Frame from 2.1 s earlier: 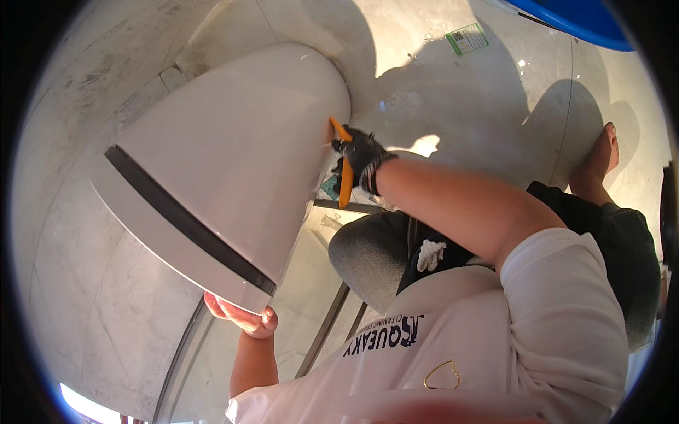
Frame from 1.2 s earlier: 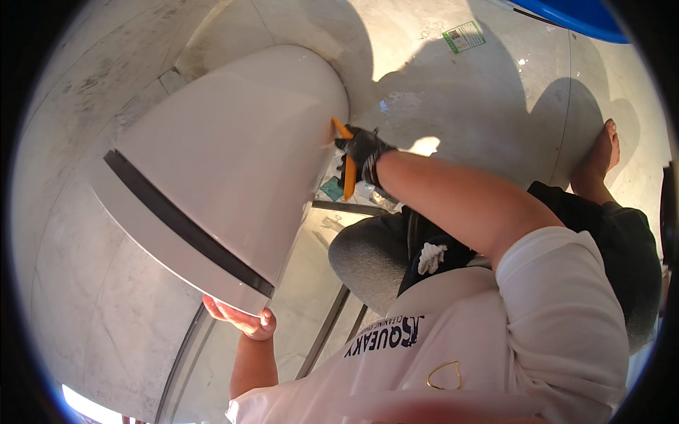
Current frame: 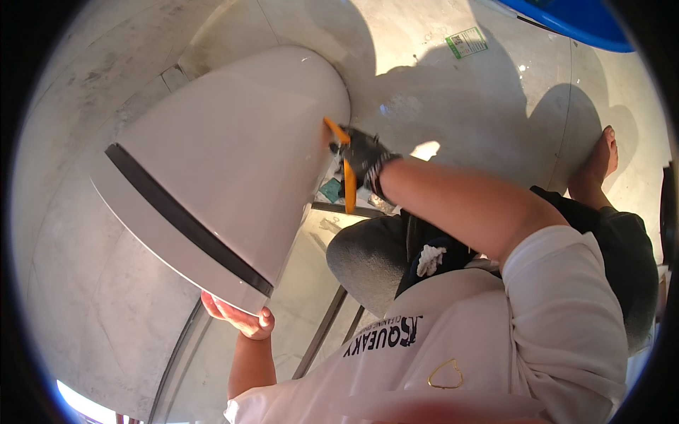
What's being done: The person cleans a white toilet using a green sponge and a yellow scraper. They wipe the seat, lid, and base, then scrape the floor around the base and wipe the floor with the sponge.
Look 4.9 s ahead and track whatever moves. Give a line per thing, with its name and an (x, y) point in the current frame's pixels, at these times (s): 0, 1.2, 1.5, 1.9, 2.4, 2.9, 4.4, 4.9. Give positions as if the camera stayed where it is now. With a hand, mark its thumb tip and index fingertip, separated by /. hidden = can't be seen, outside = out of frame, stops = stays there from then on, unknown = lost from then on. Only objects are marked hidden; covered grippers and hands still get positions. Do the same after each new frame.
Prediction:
yellow scraper: (347, 161) (346, 171) (339, 161) (339, 164) (355, 126) (356, 160) (335, 169) (344, 150)
right hand: (327, 140)/(336, 121) (324, 141)/(334, 134) (322, 134)/(331, 118) (318, 146)/(329, 124) (338, 118)/(347, 110) (342, 141)/(351, 133) (322, 146)/(337, 130) (331, 133)/(347, 125)

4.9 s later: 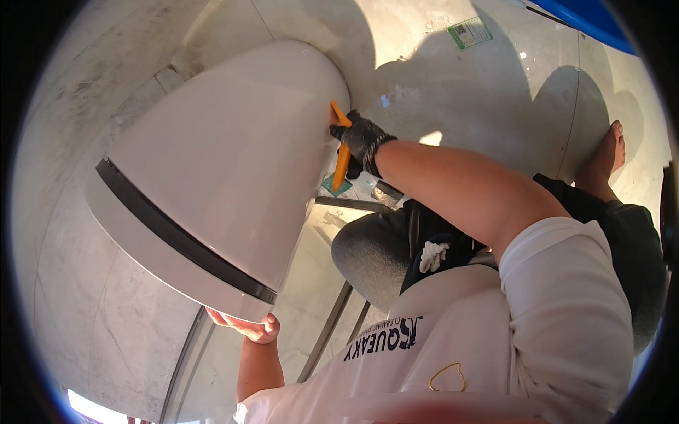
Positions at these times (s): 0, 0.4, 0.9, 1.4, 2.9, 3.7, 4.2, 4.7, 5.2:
yellow scraper: (344, 145) (335, 156) (333, 143) (348, 175) (319, 171) (336, 167) (343, 116) (443, 57) (437, 61)
left hand: (269, 318)/(217, 299) (271, 317)/(222, 299) (272, 312)/(218, 295) (266, 307)/(211, 292) (271, 308)/(215, 296) (272, 315)/(222, 299) (274, 310)/(217, 294) (268, 304)/(216, 290) (341, 218)/(331, 201)
right hand: (330, 129)/(346, 119) (319, 131)/(337, 112) (321, 128)/(338, 115) (327, 163)/(334, 148) (306, 159)/(325, 132) (321, 146)/(336, 131) (327, 111)/(335, 88) (462, 64)/(435, 38) (373, 129)/(346, 102)

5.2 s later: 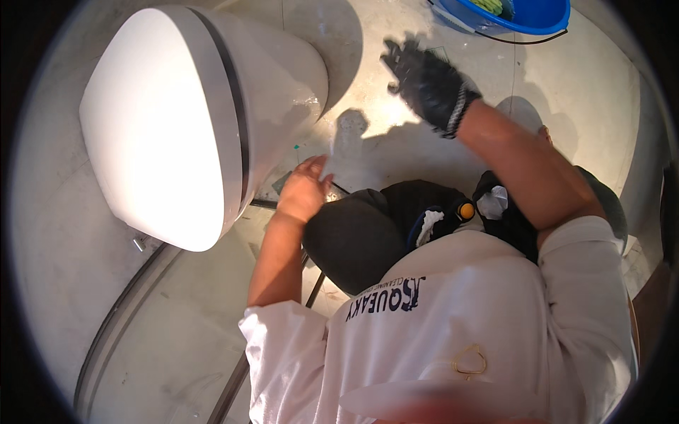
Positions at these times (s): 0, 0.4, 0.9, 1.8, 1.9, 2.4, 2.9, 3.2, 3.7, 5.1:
green sponge: (282, 184) (282, 184) (308, 157) (368, 102) (355, 97) (315, 111) (314, 111) (297, 154) (283, 131) (319, 140)
blue plastic bucket: (504, 13) outside outside outside stops
left hand: (327, 180)/(321, 162) (304, 190)/(295, 189) (309, 174)/(299, 178) (384, 123)/(378, 108) (366, 133)/(359, 110) (229, 198)/(183, 174) (228, 211)/(180, 182) (225, 213)/(177, 184) (229, 216)/(181, 186) (233, 213)/(187, 184)
right hand: (397, 83)/(388, 58) (460, 28)/(453, 2) (453, 29)/(452, 8) (369, 116)/(369, 110) (362, 111)/(363, 107) (311, 105)/(309, 97) (316, 103)/(315, 89) (303, 132)/(306, 102) (294, 103)/(295, 72) (319, 99)/(304, 103)

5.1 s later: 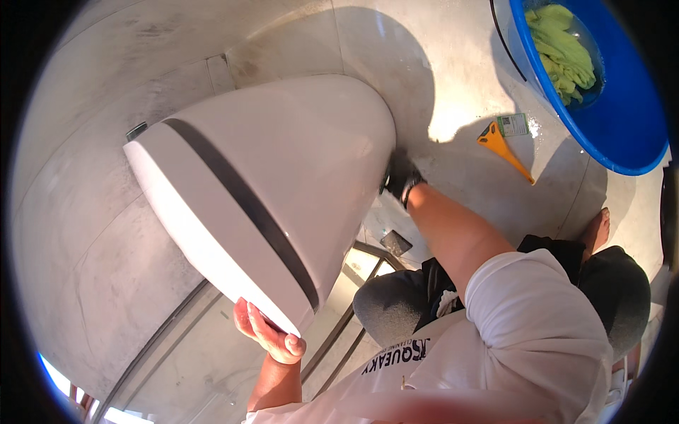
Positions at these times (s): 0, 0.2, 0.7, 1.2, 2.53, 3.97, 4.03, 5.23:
green sponge: (388, 172) (378, 195) (283, 200) (240, 145) (365, 206) (312, 259) (320, 254) (346, 195)
left hand: (293, 337)/(249, 302) (294, 333)/(249, 297) (295, 324)/(252, 289) (296, 326)/(252, 292) (296, 314)/(255, 285) (306, 260)/(302, 251) (321, 254)/(319, 242) (353, 194)/(351, 187)
right hand: (389, 147)/(373, 147) (385, 146)/(370, 145) (293, 214)/(267, 173) (243, 139)/(238, 118) (323, 177)/(326, 135) (221, 230)/(184, 207) (220, 222)/(188, 205) (229, 223)/(210, 220)

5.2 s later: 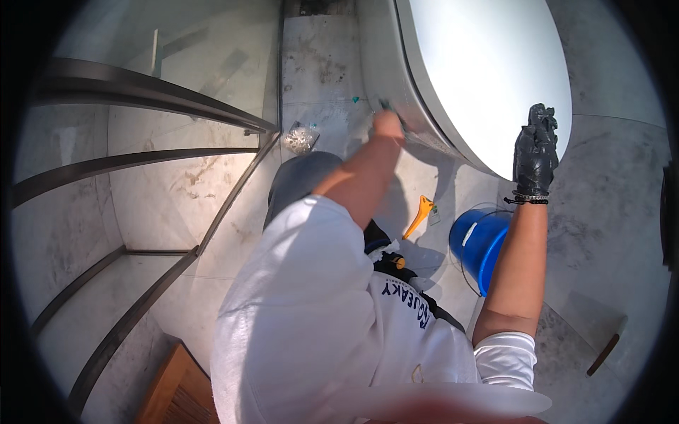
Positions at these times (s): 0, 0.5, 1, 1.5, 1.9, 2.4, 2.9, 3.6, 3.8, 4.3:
green sponge: (385, 107) (379, 105) (374, 103) (369, 101) (372, 56) (385, 57) outside (416, 31) outside (395, 42)
left hand: (390, 115)/(396, 113) (396, 120)/(405, 115) (382, 122)/(396, 120) (371, 98)/(385, 102) (368, 55)/(384, 64) (391, 71)/(403, 69) outside (425, 33)/(388, 21) outside (400, 29)/(378, 48)
right hand: (529, 129)/(533, 110) (533, 130)/(537, 111) (534, 133)/(538, 110) (532, 133)/(538, 111) (533, 132)/(536, 111) (527, 130)/(534, 107) (525, 132)/(535, 108) (521, 140)/(532, 106) (517, 141)/(537, 105) (508, 146)/(528, 117)

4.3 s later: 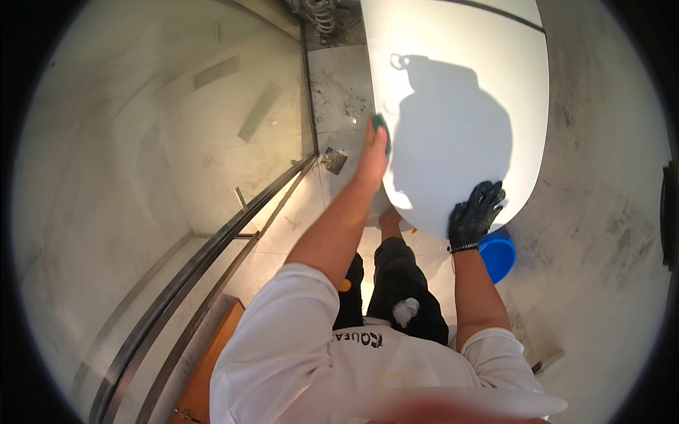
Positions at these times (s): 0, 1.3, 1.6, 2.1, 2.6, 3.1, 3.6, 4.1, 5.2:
green sponge: (381, 130) (384, 99) (380, 24) (382, 13) (384, 21) (385, 28) (385, 109) (373, 154) (497, 157)
left hand: (379, 130)/(372, 127) (385, 92)/(379, 107) (376, 23)/(385, 31) (377, 13)/(382, 17) (393, 114)/(397, 123) (380, 28)/(388, 32) (382, 114)/(378, 126) (383, 160)/(362, 139) (350, 77)/(326, 82)
right hand: (463, 205)/(486, 183) (475, 8)/outside (468, 6)/outside (477, 8)/outside (476, 10)/outside (476, 11)/outside (461, 3)/outside (467, 85)/(483, 56) (499, 159)/(497, 151)

